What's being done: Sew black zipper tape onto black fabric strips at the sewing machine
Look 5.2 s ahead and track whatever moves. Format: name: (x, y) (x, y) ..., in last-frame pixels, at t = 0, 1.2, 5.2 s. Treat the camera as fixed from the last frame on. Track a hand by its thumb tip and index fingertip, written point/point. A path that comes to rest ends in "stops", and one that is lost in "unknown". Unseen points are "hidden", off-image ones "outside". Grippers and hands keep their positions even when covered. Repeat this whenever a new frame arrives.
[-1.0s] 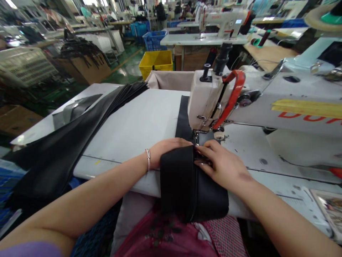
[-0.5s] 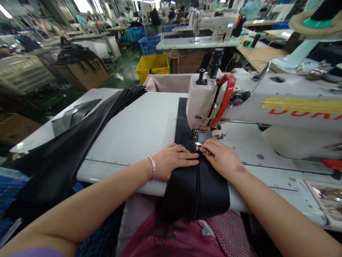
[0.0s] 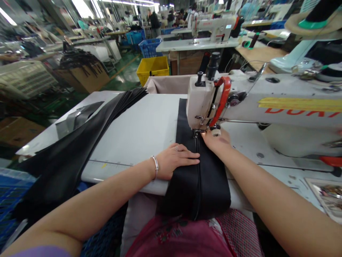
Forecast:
wide black fabric panel with zipper: (197, 168) (198, 144) (216, 128)
left hand: (179, 172)/(200, 162) (176, 175)/(199, 157) (152, 172)/(172, 162)
right hand: (203, 130)/(206, 129) (216, 200)/(200, 192) outside

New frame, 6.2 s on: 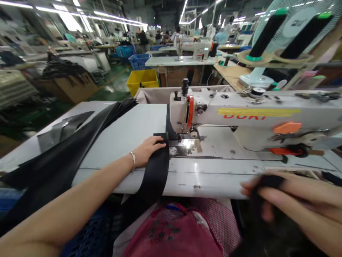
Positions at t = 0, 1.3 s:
black fabric strip: (150, 184) (171, 177)
black zipper tape: (262, 211) (190, 180)
left hand: (159, 155)/(167, 145) (171, 162)/(185, 153)
right hand: (226, 167)/(230, 172) (190, 156)/(185, 148)

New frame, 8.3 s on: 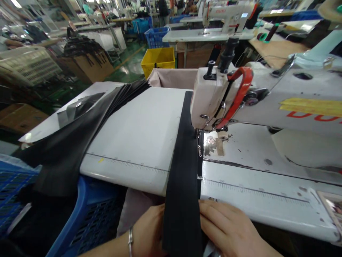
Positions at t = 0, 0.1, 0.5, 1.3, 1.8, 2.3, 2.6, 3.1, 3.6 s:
black fabric strip: (183, 175) (182, 173) (182, 170) (183, 166) (187, 147) (187, 138) (186, 131) (185, 123) (186, 114)
black zipper tape: (200, 170) (200, 170) (200, 168) (200, 165) (201, 150) (201, 145) (201, 144) (200, 140) (200, 135)
metal thread snips: (211, 250) (208, 227) (208, 227) (208, 228) (207, 220) (207, 215) (206, 206) (206, 176) (204, 155)
right hand: (210, 231)/(196, 221) (210, 204)/(198, 196) (204, 174)/(205, 174) (217, 213)/(198, 192) (212, 207)/(199, 195) (210, 200)/(199, 191) (209, 191)/(198, 184) (210, 168)/(200, 161) (206, 150)/(201, 144)

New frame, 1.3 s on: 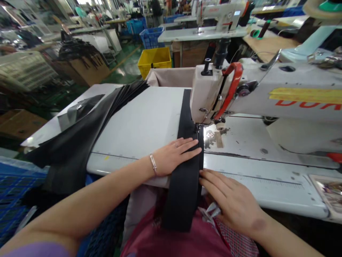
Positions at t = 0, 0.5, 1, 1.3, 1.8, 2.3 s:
black fabric strip: (185, 158) (188, 140) (188, 132) (186, 126) (185, 119) (185, 111)
black zipper tape: (201, 157) (201, 143) (201, 139) (201, 137) (200, 134) (200, 130)
metal thread snips: (211, 213) (210, 206) (209, 201) (208, 193) (207, 168) (204, 149)
left hand: (182, 162)/(200, 152) (182, 171)/(202, 155) (178, 172)/(201, 156) (192, 171)/(201, 158) (192, 162)/(199, 153) (196, 149)/(198, 139)
right hand: (219, 200)/(200, 182) (214, 193)/(201, 184) (211, 188)/(201, 180) (210, 180)/(199, 174) (210, 160)/(201, 154) (206, 144)/(201, 138)

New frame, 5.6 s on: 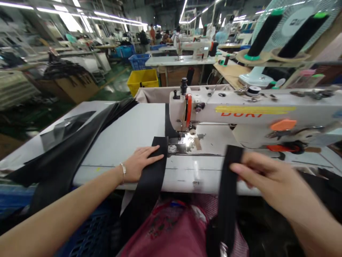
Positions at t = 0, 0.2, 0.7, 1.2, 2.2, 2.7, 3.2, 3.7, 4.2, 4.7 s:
black fabric strip: (169, 121) (169, 121) (169, 121) (169, 121) (169, 121) (168, 119) (167, 116) (132, 140) stops
black fabric strip: (147, 189) (148, 186) (168, 184) (165, 185) (160, 186) (161, 184) (161, 184) (163, 182) (167, 191) (171, 202)
black zipper tape: hidden (193, 192) (187, 177) (187, 178) (186, 176) (185, 174) (185, 174) (183, 173) (185, 202) (188, 192)
metal thread snips: hidden hidden hidden hidden (189, 151) (189, 161) (189, 173) (190, 187) (192, 207) (196, 237)
left hand: (151, 171)/(163, 158) (157, 155)/(166, 148) (171, 164)/(184, 152) (169, 163)/(183, 153) (172, 157)/(184, 147) unknown

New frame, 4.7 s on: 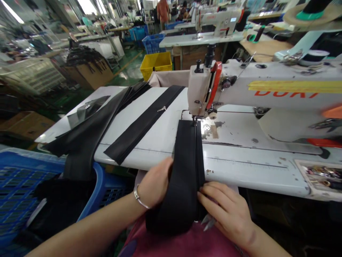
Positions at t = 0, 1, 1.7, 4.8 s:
black fabric strip: (182, 186) (187, 170) (188, 163) (185, 150)
black zipper tape: (200, 178) (200, 164) (200, 159) (200, 154)
metal thread snips: (208, 221) (206, 209) (209, 201) hidden
left hand: (179, 168)/(180, 151) (176, 170)/(198, 153) (178, 164)/(198, 148) (202, 188)/(203, 186)
right hand: (209, 206)/(197, 197) (211, 198)/(197, 191) (210, 187)/(200, 183) (203, 118)/(205, 120)

